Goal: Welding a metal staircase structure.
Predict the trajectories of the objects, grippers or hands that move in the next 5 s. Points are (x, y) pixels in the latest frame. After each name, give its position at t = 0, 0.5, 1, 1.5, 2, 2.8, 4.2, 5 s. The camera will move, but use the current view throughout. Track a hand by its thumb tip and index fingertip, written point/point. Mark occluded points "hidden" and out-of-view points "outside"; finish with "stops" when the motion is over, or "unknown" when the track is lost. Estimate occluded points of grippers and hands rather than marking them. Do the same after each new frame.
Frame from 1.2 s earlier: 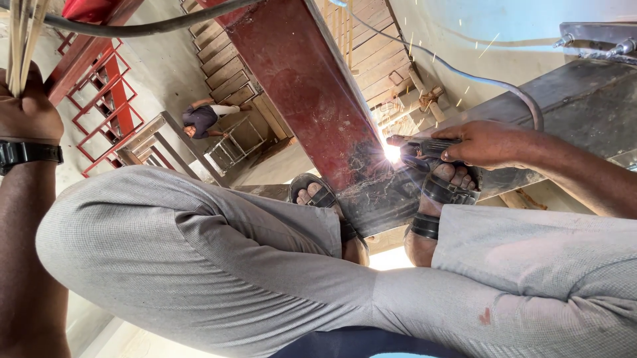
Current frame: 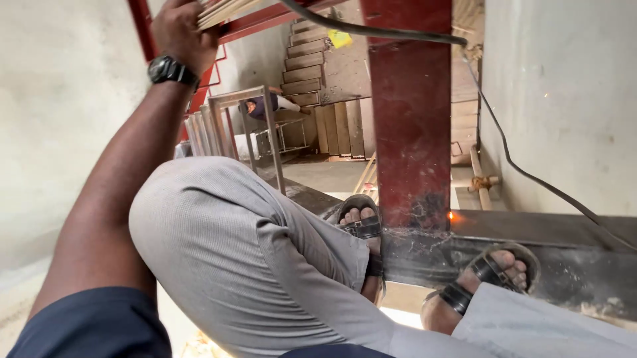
bundle of welding rods: (224, 12) outside outside outside outside outside outside outside
left hand: (209, 14)/(213, 18) (198, 5)/outside outside outside outside outside outside outside

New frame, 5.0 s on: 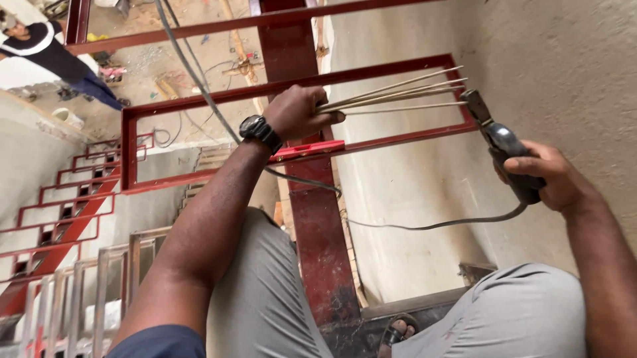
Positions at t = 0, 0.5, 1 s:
bundle of welding rods: (383, 95) (344, 66) (200, 81)
black electrode holder with cable: (506, 147) (459, 149) (484, 118)
single welding rod: (400, 108) (371, 86) hidden
left hand: (341, 118)/(315, 119) (307, 89)/(281, 91) (210, 95)/(204, 111)
right hand: (506, 163)/(499, 165) (472, 158)/(443, 155) (486, 129)/(465, 131)

